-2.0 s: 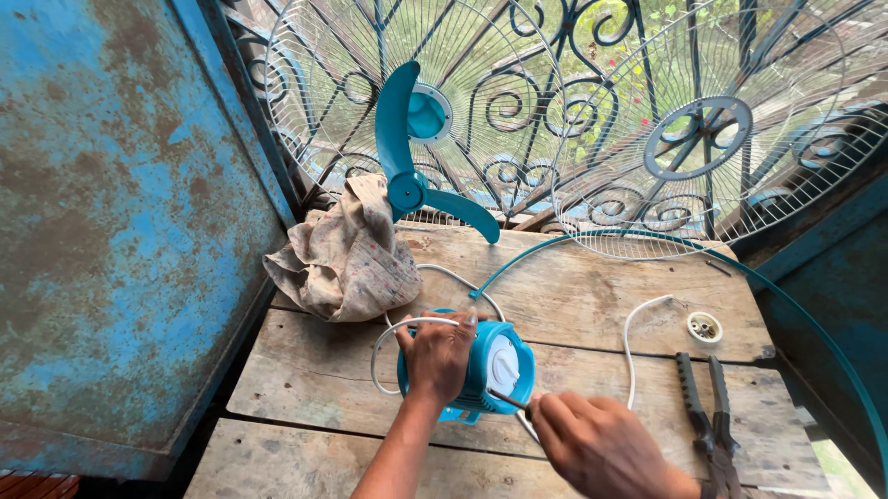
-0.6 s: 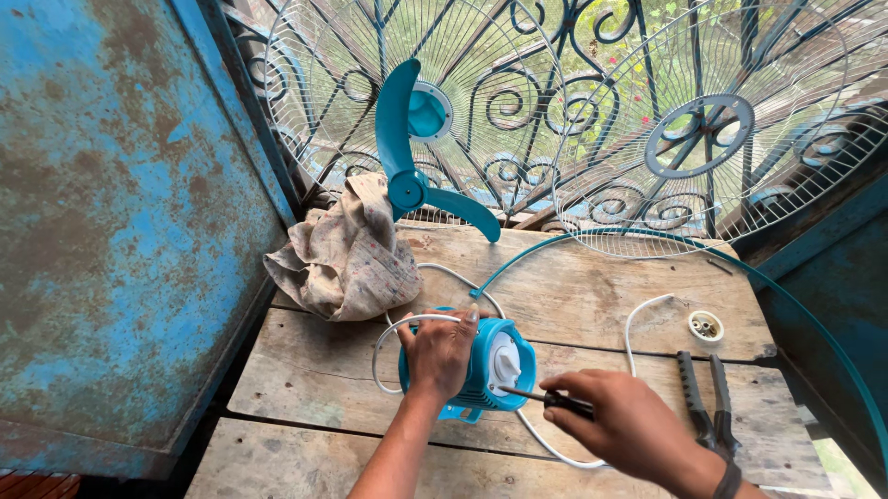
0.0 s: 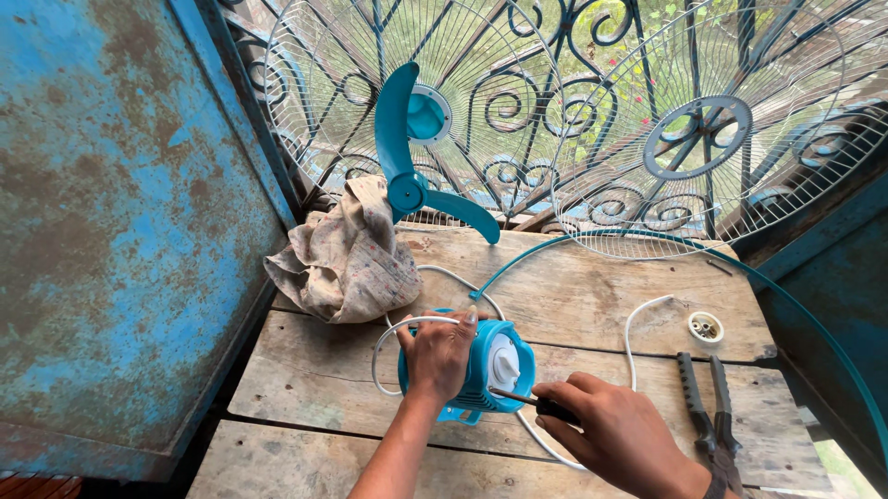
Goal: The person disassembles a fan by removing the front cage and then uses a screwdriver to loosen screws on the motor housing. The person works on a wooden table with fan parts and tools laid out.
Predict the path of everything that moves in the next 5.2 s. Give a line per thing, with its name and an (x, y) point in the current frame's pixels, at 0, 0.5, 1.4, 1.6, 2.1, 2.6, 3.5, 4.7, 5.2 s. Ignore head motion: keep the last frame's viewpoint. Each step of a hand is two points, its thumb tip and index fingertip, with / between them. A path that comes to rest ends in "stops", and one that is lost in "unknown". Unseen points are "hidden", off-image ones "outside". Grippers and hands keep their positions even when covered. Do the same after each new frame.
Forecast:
right hand: (542, 423)/(534, 391) (542, 406)/(537, 393) (543, 413)/(539, 385) (542, 425)/(543, 399) (544, 412)/(544, 400) (543, 406)/(541, 397) (540, 402)/(542, 401) (536, 409)/(545, 389) (542, 403)/(548, 418)

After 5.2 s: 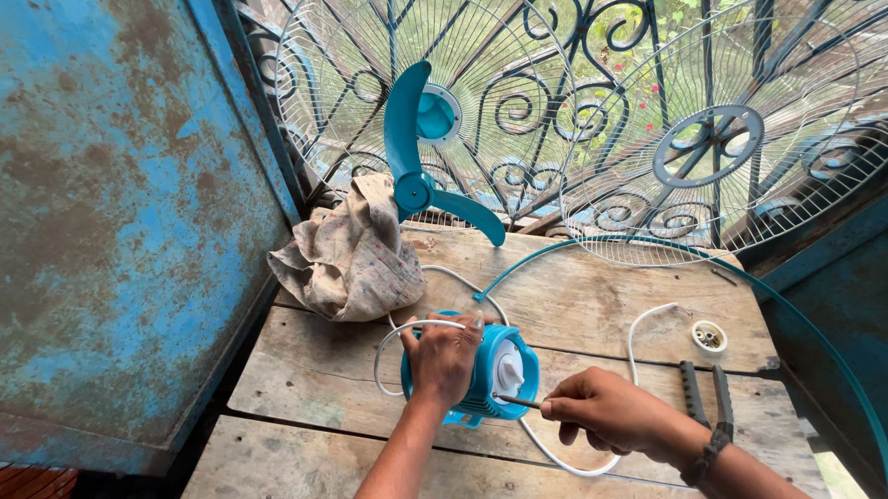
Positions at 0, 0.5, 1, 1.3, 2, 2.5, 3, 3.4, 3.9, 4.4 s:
right hand: (546, 407)/(551, 423) (547, 422)/(533, 388) (546, 421)/(543, 394) (548, 411)/(550, 410) (553, 425)/(551, 401) (549, 413)/(544, 403) (545, 401)/(555, 426) (544, 410)/(551, 397) (545, 417)/(548, 396) (537, 401)/(555, 427)

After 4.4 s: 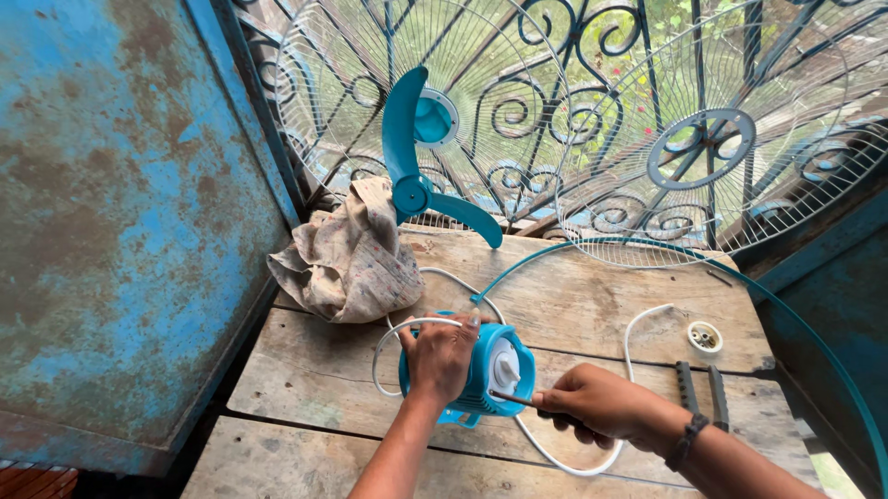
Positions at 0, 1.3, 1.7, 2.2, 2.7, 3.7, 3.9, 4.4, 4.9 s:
black-handled screwdriver: (534, 403) (583, 417) (595, 419) (561, 407) (552, 407) (541, 403) (536, 402) (523, 400) (519, 394)
right hand: (534, 399)/(552, 425) (563, 428)/(578, 402) (595, 413)/(585, 393) (565, 423)/(548, 395) (548, 417)/(534, 400) (553, 430)/(543, 393) (538, 409)/(558, 418) (552, 428)/(530, 393) (531, 408)/(519, 394)

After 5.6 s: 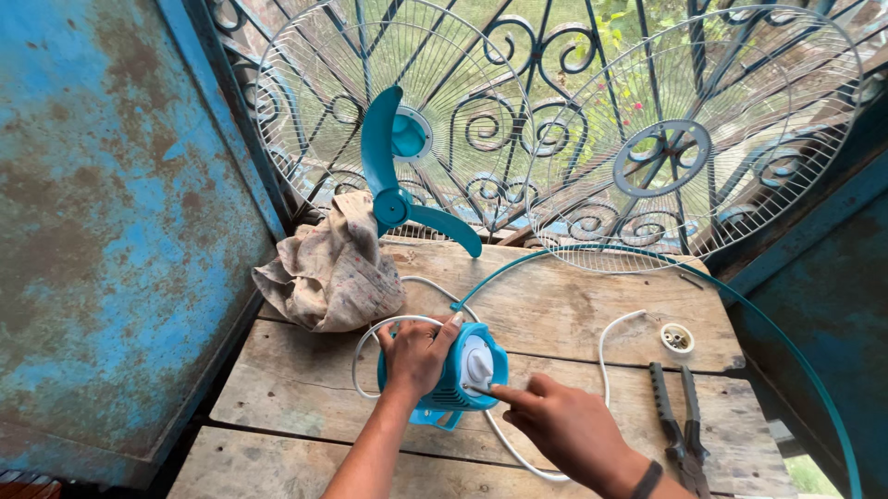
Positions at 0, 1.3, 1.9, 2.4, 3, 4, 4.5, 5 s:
black-handled screwdriver: (490, 394) (519, 411) (505, 399) (510, 411) (517, 427) (491, 411) (514, 444) (516, 439)
right hand: (511, 419)/(491, 389) (516, 391)/(496, 404) (504, 391)/(498, 404) (510, 424)/(499, 402) (515, 411)/(494, 417) (506, 431)/(493, 404) (516, 425)/(493, 429) (519, 417)/(493, 423)

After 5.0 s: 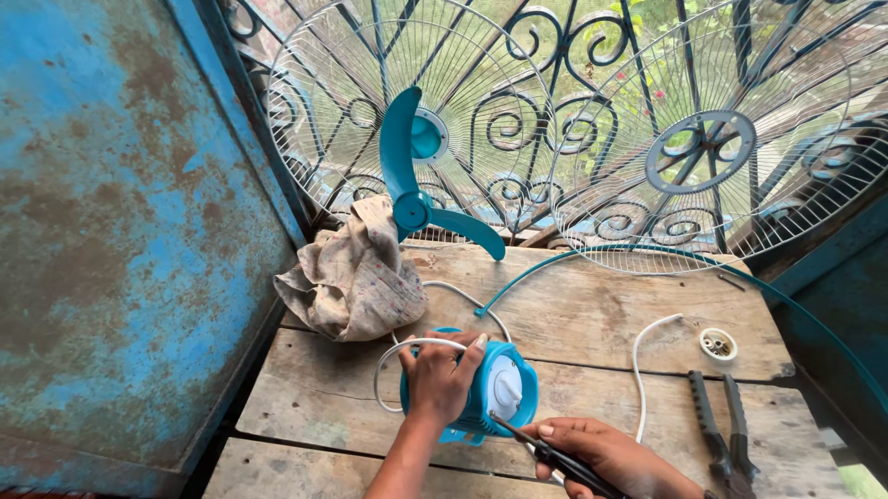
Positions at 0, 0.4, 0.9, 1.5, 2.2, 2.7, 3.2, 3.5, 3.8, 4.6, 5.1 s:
black-handled screwdriver: (547, 452) (547, 447) (549, 447) (548, 443) (509, 410) (542, 455) (545, 453) (544, 450) (545, 447) (521, 409) (545, 451)
right hand: (549, 430)/(521, 434) (551, 423)/(523, 429) (549, 422)/(523, 433) (548, 420)/(538, 442) (543, 437)/(543, 424) (539, 430)/(514, 439) (543, 424)/(522, 438) (544, 425)/(523, 438) (546, 423)/(527, 436) (546, 442)/(524, 418) (547, 429)/(521, 433)

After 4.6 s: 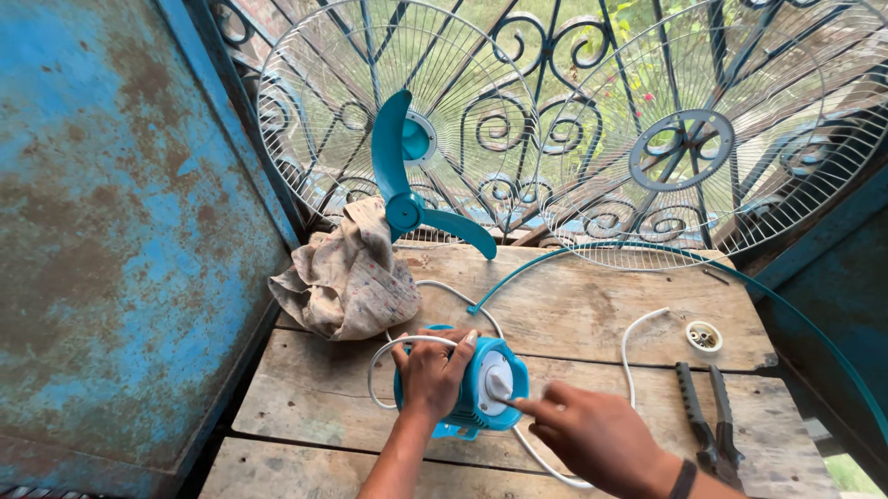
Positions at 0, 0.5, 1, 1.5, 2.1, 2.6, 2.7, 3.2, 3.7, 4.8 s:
black-handled screwdriver: (513, 403) (538, 445) (535, 444) (531, 447) (538, 441) (517, 403) (558, 399) (568, 413) (557, 400) (550, 399)
right hand: (538, 435)/(516, 413) (540, 423)/(515, 428) (538, 426)/(514, 432) (532, 428)/(511, 435) (525, 424)/(515, 449) (533, 419)/(517, 393) (544, 412)/(534, 388) (563, 428)/(555, 406) (559, 412)/(538, 394) (552, 397)/(558, 407)

